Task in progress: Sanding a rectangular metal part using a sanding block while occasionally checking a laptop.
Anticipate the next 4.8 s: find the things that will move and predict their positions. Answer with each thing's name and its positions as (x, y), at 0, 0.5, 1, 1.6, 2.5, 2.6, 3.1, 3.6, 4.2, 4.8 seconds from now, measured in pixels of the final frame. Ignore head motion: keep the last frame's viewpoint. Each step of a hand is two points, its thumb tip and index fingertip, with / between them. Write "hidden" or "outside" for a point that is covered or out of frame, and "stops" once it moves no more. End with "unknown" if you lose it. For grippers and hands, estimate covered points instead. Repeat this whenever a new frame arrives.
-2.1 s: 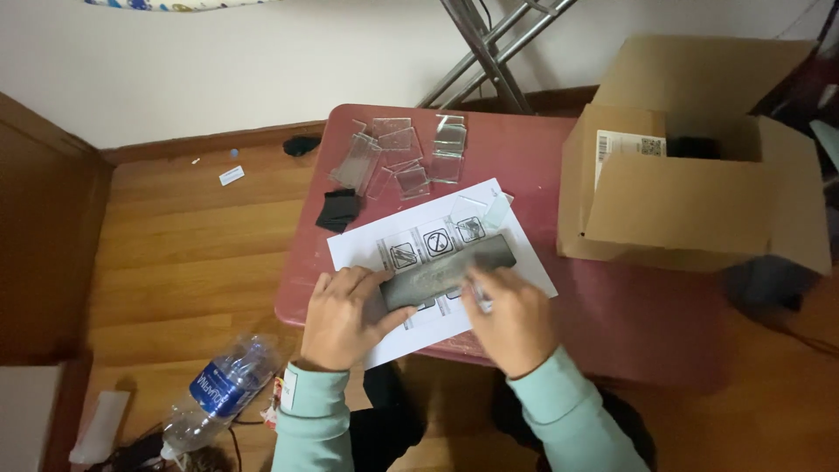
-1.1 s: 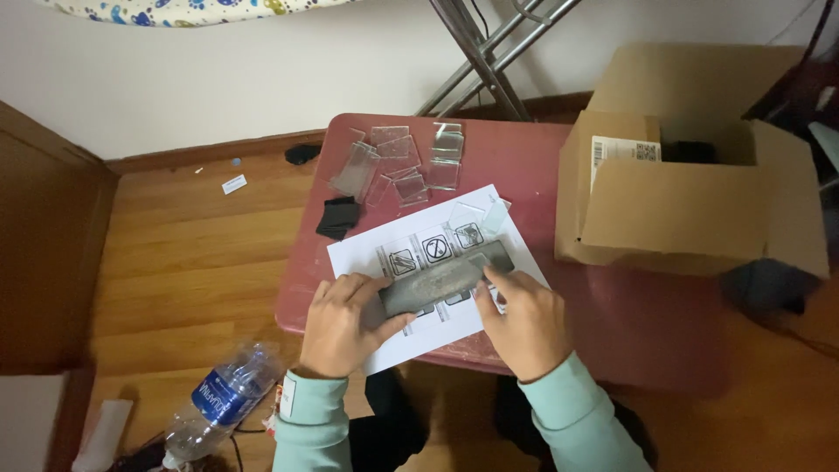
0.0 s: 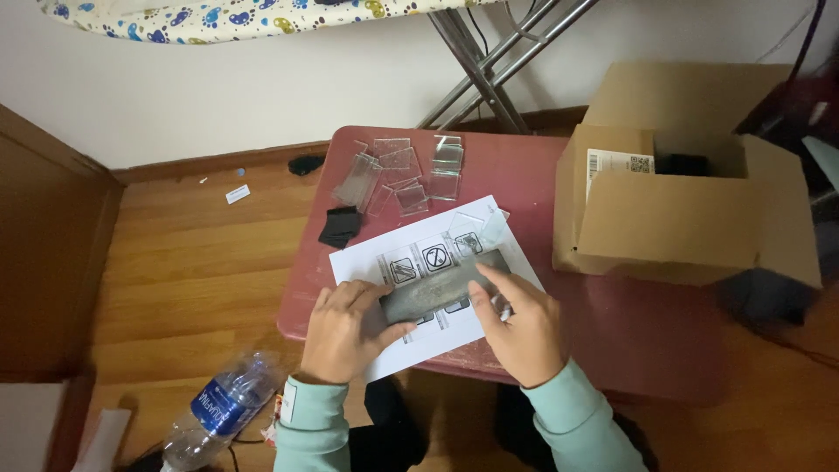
small clear rectangular glass piece: (486, 283) (423, 287) (419, 292) (424, 293) (425, 290) (425, 289) (470, 282) (463, 280) stops
left hand: (413, 332)/(391, 291) (415, 288)/(415, 270) (398, 287)/(410, 296) (401, 288)/(413, 293) (414, 289)/(416, 287) (413, 286)/(415, 283) (423, 317)/(401, 279) stops
right hand: (475, 291)/(476, 268) (445, 299)/(431, 287) (443, 294)/(431, 298) (446, 300)/(433, 305) (433, 308)/(431, 271) (438, 303)/(436, 268) (470, 290)/(476, 270) (460, 294)/(468, 269) (459, 302)/(463, 275) (460, 299)/(463, 274)

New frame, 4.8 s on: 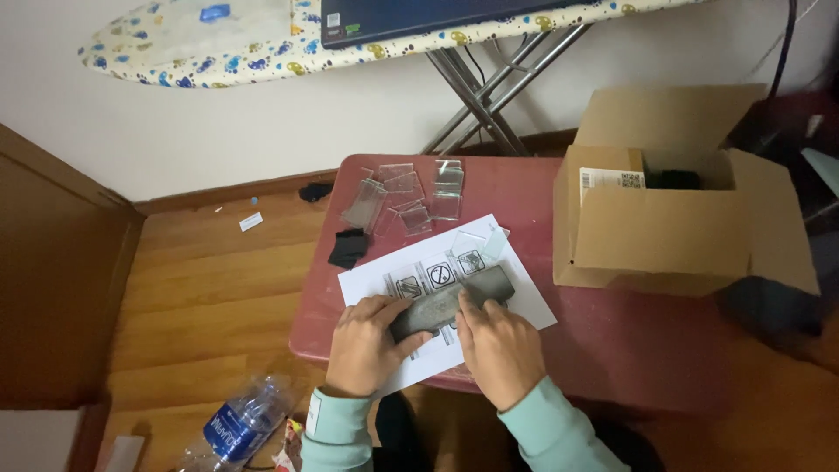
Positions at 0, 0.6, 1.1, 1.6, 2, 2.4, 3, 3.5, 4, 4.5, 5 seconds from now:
gray rectangular sanding block: (452, 304) (451, 301) (451, 302) (452, 303) (456, 302) (439, 295) (416, 287) (358, 290) (371, 286) (397, 277) (426, 287)
small clear rectangular glass piece: (461, 303) (461, 300) (455, 307) (464, 304) (484, 285) (478, 275) (513, 282) (516, 287) (500, 308) (525, 289) (474, 309)
left hand: (426, 339)/(408, 303) (426, 339)/(408, 303) (427, 337)/(408, 305) (432, 348)/(409, 301) (428, 347)/(403, 302) (423, 331)/(396, 283) (374, 296)/(352, 262) (307, 305)/(282, 275) (323, 293)/(306, 264) (337, 272)/(337, 245) (373, 266)/(383, 245)
right hand: (464, 318)/(466, 293) (461, 315)/(465, 290) (449, 323)/(459, 293) (469, 317)/(466, 299) (483, 306)/(486, 269) (486, 297)/(492, 265) (505, 288)/(507, 260) (507, 293)/(505, 268) (509, 332)/(489, 292) (525, 304)/(524, 273) (482, 323)/(473, 297)

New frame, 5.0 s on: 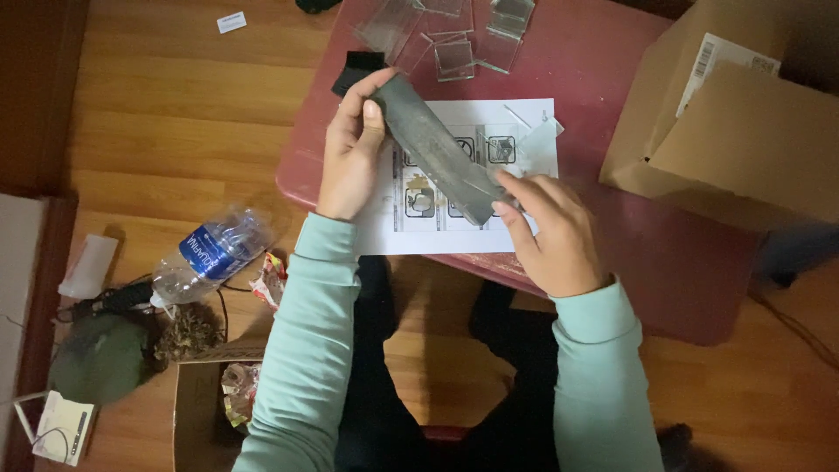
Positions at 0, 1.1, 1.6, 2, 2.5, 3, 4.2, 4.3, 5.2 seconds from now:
gray rectangular sanding block: (438, 148) (420, 168) (411, 170) (411, 168) (413, 169) (413, 168) (406, 167) stops
small clear rectangular glass piece: (496, 189) (468, 185) (449, 184) (463, 192) (461, 194) (456, 197) (440, 186) (452, 193) (443, 191)
left hand: (376, 103)/(393, 76) (377, 139)/(371, 121) (373, 161)/(358, 124) (375, 158)/(363, 121) (375, 160)/(364, 123) (373, 159)/(364, 125) (372, 161)/(364, 129) stops
right hand: (501, 207)/(499, 174) (468, 204)/(449, 179) (458, 204)/(447, 175) (471, 209)/(459, 185) (465, 209)/(455, 181) (459, 209)/(450, 184) (452, 205)/(439, 176) (459, 210)/(444, 182) (452, 207)/(434, 181)

